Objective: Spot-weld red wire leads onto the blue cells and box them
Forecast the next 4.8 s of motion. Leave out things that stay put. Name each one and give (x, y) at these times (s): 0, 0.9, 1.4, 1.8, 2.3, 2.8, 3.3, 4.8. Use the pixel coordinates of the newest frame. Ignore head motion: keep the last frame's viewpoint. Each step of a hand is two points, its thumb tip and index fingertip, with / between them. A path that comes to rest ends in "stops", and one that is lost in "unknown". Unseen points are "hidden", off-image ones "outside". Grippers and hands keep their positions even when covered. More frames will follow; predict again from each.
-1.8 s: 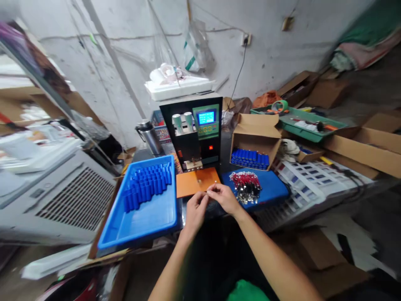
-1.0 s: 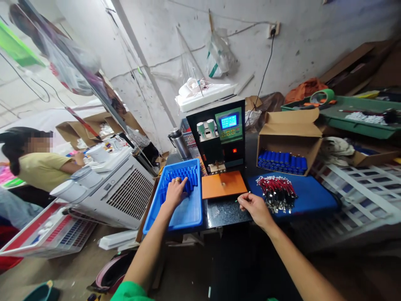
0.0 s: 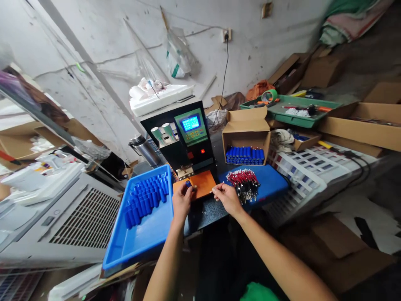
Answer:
red and black wire lead: (212, 192) (196, 180) (192, 179) (191, 179) (192, 179) (193, 177) (196, 179) (195, 186)
right hand: (212, 188)/(213, 192) (198, 175)/(198, 178) (192, 175)/(192, 178) (192, 176)/(191, 178) (192, 177)/(192, 178) (193, 176)/(193, 178) (195, 181)/(198, 184) (199, 181)/(201, 183)

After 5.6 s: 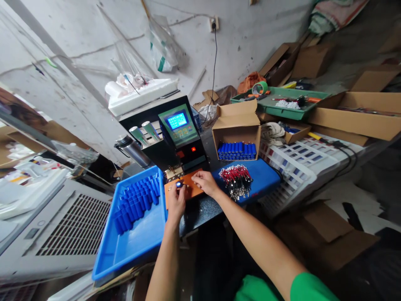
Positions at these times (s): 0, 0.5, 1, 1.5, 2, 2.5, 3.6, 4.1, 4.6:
blue cylindrical battery cell: (179, 186) (181, 184) (182, 185) (181, 185) (181, 185) (180, 185) (209, 167) hidden hidden
red and black wire lead: (191, 182) (189, 181) (184, 180) (182, 179) (182, 179) (182, 179) hidden hidden hidden
left hand: (186, 185)/(186, 183) (186, 185)/(186, 182) (184, 186)/(184, 182) (184, 186)/(183, 181) (184, 186)/(184, 182) (184, 186)/(184, 183) (215, 168)/(209, 161) (247, 143)/(250, 136) (235, 163)/(234, 155)
right hand: (192, 177)/(194, 180) (189, 178)/(192, 181) (183, 177)/(184, 181) (181, 178)/(183, 182) (182, 179)/(183, 182) (182, 179)/(183, 182) (253, 163)/(250, 165) stops

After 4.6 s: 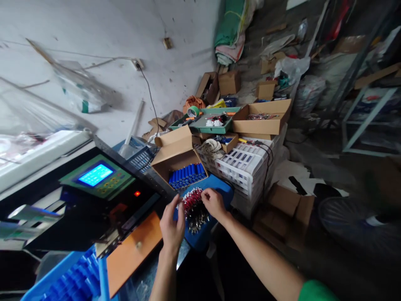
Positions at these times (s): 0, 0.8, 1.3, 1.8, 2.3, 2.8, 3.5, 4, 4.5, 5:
blue cylindrical battery cell: hidden hidden hidden hidden hidden hidden outside (131, 274) (129, 262) (126, 262)
red and black wire lead: hidden (178, 206) (171, 202) (160, 246) (136, 292) (140, 300) (154, 291) (142, 265) (128, 256) (128, 253)
left hand: (182, 205)/(180, 195) (165, 266)/(171, 262) (164, 267)/(171, 263) (144, 282)/(145, 269) (131, 299)/(141, 297) outside outside (136, 272)/(140, 268) (134, 261)/(134, 252) (131, 261)/(132, 252)
right hand: (204, 193)/(202, 196) (181, 205)/(178, 203) (174, 198)/(171, 200) (158, 244)/(152, 249) (136, 290)/(142, 274) outside/(144, 298) (149, 292)/(158, 288) (137, 269)/(145, 261) (126, 255)/(129, 254) (125, 253)/(127, 253)

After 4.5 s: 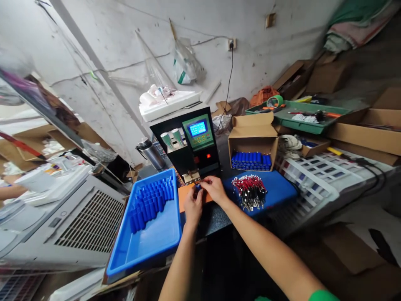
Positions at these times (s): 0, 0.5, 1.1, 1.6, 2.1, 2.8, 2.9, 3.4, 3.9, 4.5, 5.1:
red and black wire lead: (200, 184) (199, 183) (197, 184) (198, 184) (198, 183) (202, 186) (203, 186) (205, 183) (202, 196) (206, 191) (207, 185)
left hand: (202, 190)/(200, 185) (201, 188)/(199, 185) (200, 188)/(199, 185) (200, 188)/(200, 187) (200, 189)/(200, 187) (201, 188)/(200, 186) (202, 189)/(201, 188) (202, 202)/(202, 201) (202, 198)/(202, 197) (204, 195)/(203, 186) (200, 191)/(198, 186)
right hand: (201, 182)/(200, 183) (198, 181)/(198, 183) (198, 182)/(197, 182) (198, 182)/(198, 183) (198, 182)/(198, 183) (203, 185)/(206, 189) (203, 185)/(207, 189) (205, 184)/(208, 188) (203, 194)/(203, 194) (206, 188)/(208, 190) (207, 182)/(211, 186)

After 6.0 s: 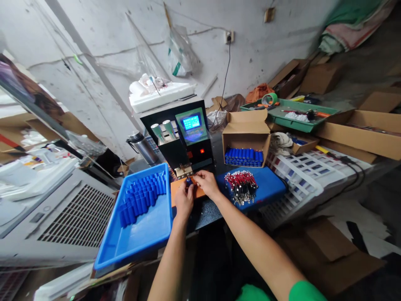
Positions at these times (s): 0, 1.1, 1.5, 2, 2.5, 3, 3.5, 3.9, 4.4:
blue cylindrical battery cell: (189, 183) (188, 183) (188, 184) (188, 184) (187, 182) (216, 169) hidden hidden hidden
left hand: (192, 184)/(191, 181) (191, 184)/(191, 181) (191, 185)/(191, 181) (191, 184)/(191, 181) (193, 183)/(192, 181) (220, 170)/(215, 164) (256, 148)/(258, 142) (258, 152)/(261, 144) (226, 193)/(227, 186)
right hand: (193, 176)/(195, 179) (189, 178)/(189, 180) (190, 178)/(190, 181) (190, 178)/(190, 181) (215, 170)/(213, 173) (260, 165)/(257, 167) (261, 160)/(257, 163) (262, 160)/(258, 164) (258, 162)/(255, 165)

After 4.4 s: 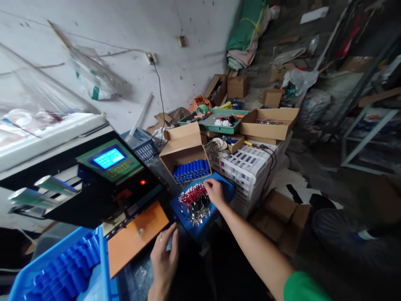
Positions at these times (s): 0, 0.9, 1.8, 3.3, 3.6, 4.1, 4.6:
red and black wire lead: hidden (186, 195) (176, 193) (154, 258) (148, 276) (146, 299) (163, 282)
left hand: (177, 235)/(177, 225) (169, 256)/(173, 250) (166, 261)/(170, 254) (145, 273)/(152, 264) (141, 290)/(149, 285) (145, 300)/outside outside
right hand: (205, 181)/(204, 184) (186, 194)/(184, 194) (178, 191)/(174, 192) (164, 250)/(159, 254) (147, 277)/(152, 262) outside/(150, 298) (157, 286)/(163, 288)

